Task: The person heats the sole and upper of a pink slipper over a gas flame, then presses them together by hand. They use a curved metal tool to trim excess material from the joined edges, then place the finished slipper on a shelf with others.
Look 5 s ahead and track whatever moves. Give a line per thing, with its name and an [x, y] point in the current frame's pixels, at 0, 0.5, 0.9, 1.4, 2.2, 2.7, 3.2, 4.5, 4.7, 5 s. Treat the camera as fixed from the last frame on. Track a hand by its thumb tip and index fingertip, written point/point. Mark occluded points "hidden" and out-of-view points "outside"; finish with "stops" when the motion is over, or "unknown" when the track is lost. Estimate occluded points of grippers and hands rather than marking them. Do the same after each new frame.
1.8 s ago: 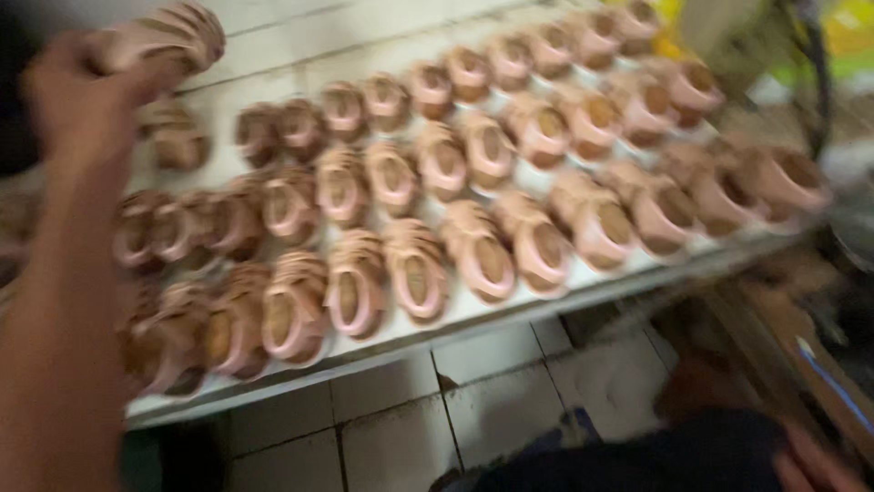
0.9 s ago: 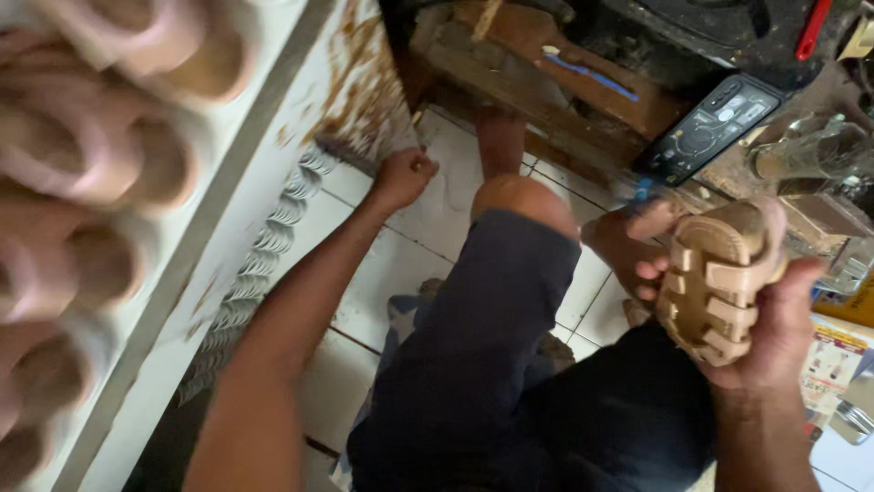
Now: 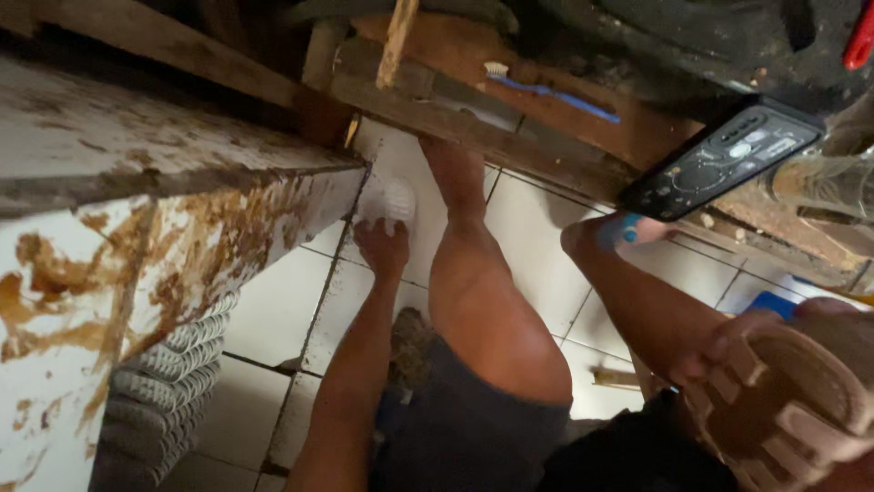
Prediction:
pink sandal upper on a wooden last: [785, 403] [728, 392] outside outside [553, 488] [577, 429] [607, 435] outside outside outside
white rubber sole: [386, 208] [370, 205] [579, 398] [638, 425] outside outside outside [747, 417] [747, 402] [729, 369]
white rubber sole: hidden [383, 223] [565, 317] [697, 342] [755, 363] stops
left hand: [401, 222]/[385, 216] [368, 219]/[378, 210] [548, 412]/[560, 375] [586, 431]/[604, 363] outside outside outside [696, 342]/[734, 310] [702, 329]/[742, 299] [698, 298]/[740, 261]
right hand: outside/[763, 305] [800, 435]/[651, 362] outside/[562, 463] [732, 442]/[753, 417] [456, 468]/[444, 423] [619, 473]/[565, 380] [680, 472]/[582, 375] outside outside outside

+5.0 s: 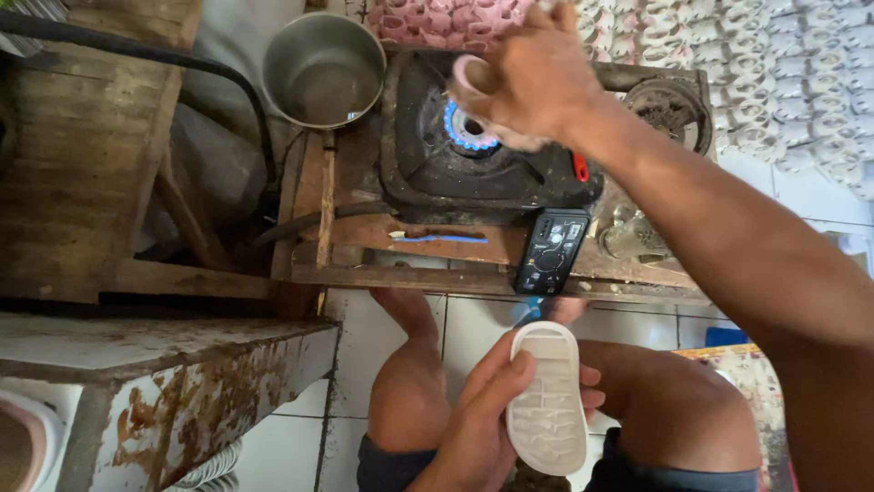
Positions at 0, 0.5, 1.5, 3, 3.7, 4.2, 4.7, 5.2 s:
pink sandal upper on a wooden last: [494, 98] [458, 66] [427, 45] outside outside outside outside outside
white rubber sole: [546, 398] [513, 336] [522, 372] outside outside outside outside outside
left hand: [525, 357]/[560, 325] [498, 339]/[515, 303] [513, 337]/[522, 315] outside/[565, 482] outside outside outside outside
right hand: [468, 100]/[496, 88] [440, 38]/[463, 44] [406, 32]/[443, 24] outside outside outside outside outside

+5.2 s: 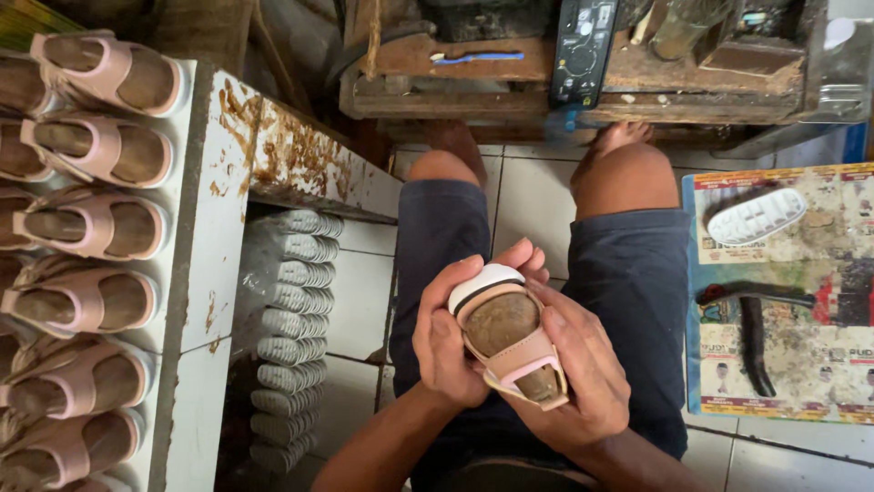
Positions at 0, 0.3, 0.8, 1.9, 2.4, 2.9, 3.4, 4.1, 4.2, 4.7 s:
pink sandal upper on a wooden last: [512, 342] [512, 346] [510, 341] [537, 342] [562, 410] [632, 442] [574, 454] [554, 457] [554, 460] [553, 469]
white rubber sole: [481, 282] [478, 287] [476, 285] [501, 303] [565, 319] [596, 402] [549, 394] [544, 399] [545, 402] [544, 418]
left hand: [439, 320]/[475, 265] [436, 326]/[472, 272] [436, 320]/[473, 267] [469, 337]/[496, 281] [510, 360]/[550, 311] [558, 466]/[597, 369] [532, 394]/[566, 384] [515, 408]/[539, 407] [515, 411]/[540, 408] [538, 467]/[550, 420]
right hand: [477, 356]/[552, 306] [477, 356]/[551, 306] [475, 354]/[547, 299] [497, 368]/[553, 292] [586, 410]/[567, 391] [664, 451]/[668, 371] [584, 463]/[598, 388] [554, 460]/[573, 406] [555, 462]/[574, 409] [550, 477]/[590, 404]

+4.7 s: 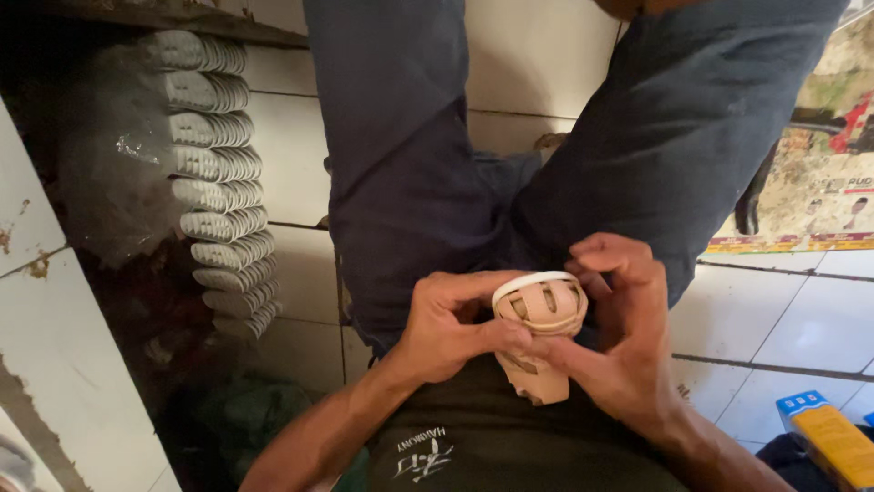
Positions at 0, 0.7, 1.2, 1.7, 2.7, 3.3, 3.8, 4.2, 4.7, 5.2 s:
pink sandal upper on a wooden last: [539, 335] [500, 207] outside outside outside [575, 156] [569, 158] [650, 209] [617, 185] [553, 130]
white rubber sole: [530, 280] [563, 171] outside outside hidden [638, 96] [638, 112] [689, 121] [662, 109] [606, 114]
curved dark metal tool: [765, 157] [765, 157] [765, 157] [765, 157] [765, 157] [765, 157] [765, 157] [765, 157] [741, 139] [791, 80]
left hand: [522, 335]/[536, 281] [476, 155]/[507, 63] outside outside [644, 156]/outside [544, 142]/outside [560, 163]/[589, 19] [674, 241]/[729, 101] [670, 226]/[677, 56] [537, 104]/[583, 43]
right hand: [534, 342]/[588, 262] [579, 267]/[614, 131] [527, 147]/[591, 11] outside [636, 94]/[552, 88] [646, 146]/outside [671, 123]/[702, 21] [709, 140]/[752, 77] [737, 143]/[751, 110] [693, 84]/[654, 64]

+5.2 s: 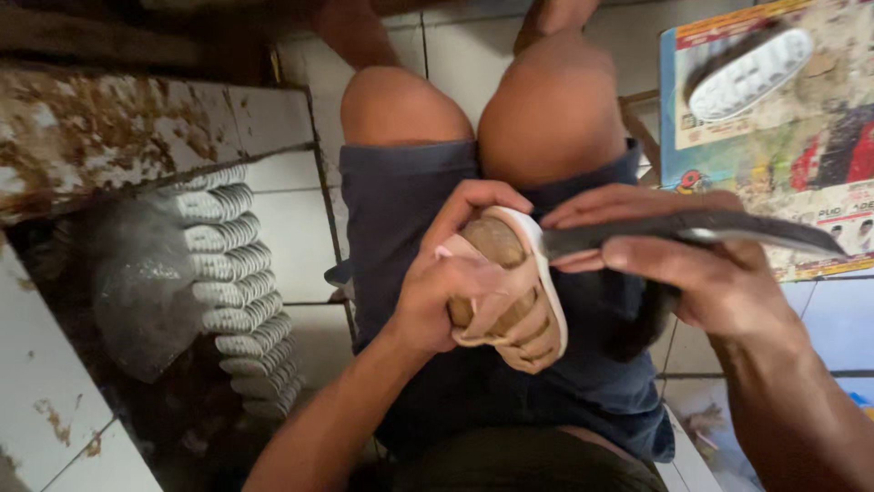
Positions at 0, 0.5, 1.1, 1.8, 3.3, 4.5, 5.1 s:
pink sandal upper on a wooden last: [503, 290] [495, 294] [495, 302] [494, 297] [524, 319] [509, 308] [511, 294]
white rubber sole: [544, 273] [537, 272] [544, 290] [534, 277] [540, 291] [558, 277] [552, 267]
curved dark metal tool: [690, 235] [665, 238] [692, 305] [705, 363] [685, 187] [712, 322] [700, 361]
left hand: [484, 278]/[518, 208] [467, 276]/[519, 217] [469, 282]/[514, 223] [437, 252]/[484, 209] [533, 367]/[533, 287] [504, 274]/[528, 256] [484, 252]/[523, 249]
right hand: [610, 247]/[578, 224] [608, 308]/[572, 274] [618, 353]/[581, 324] [631, 371]/[583, 336] [623, 299]/[571, 282] [614, 357]/[595, 309] [609, 377]/[594, 331]

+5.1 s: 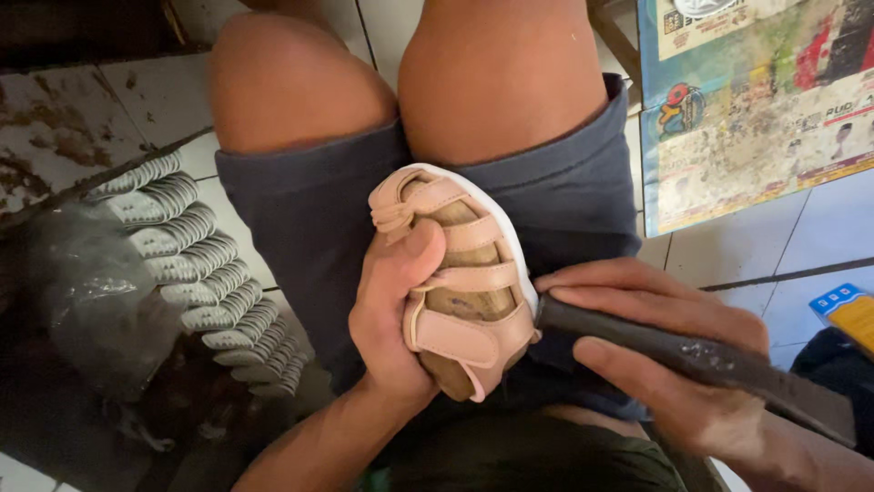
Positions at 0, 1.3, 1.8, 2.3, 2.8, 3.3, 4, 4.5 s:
pink sandal upper on a wooden last: [462, 280] [447, 282] [456, 273] [486, 289] [512, 288] hidden hidden [204, 298]
white rubber sole: [508, 239] [484, 222] [470, 224] [490, 249] [506, 250] hidden hidden outside
curved dark metal tool: [696, 361] [687, 238] [699, 226] [715, 193] [716, 232] [795, 254] hidden hidden
left hand: [418, 237]/[473, 219] [454, 280]/[467, 233] [484, 309]/[466, 245] [521, 324]/[484, 253] [534, 320]/[498, 255] unknown
right hand: [591, 349]/[571, 299] [580, 279]/[544, 238] [596, 284]/[551, 246] [605, 273]/[553, 241] [613, 286]/[559, 250] [757, 271]/[647, 166] unknown

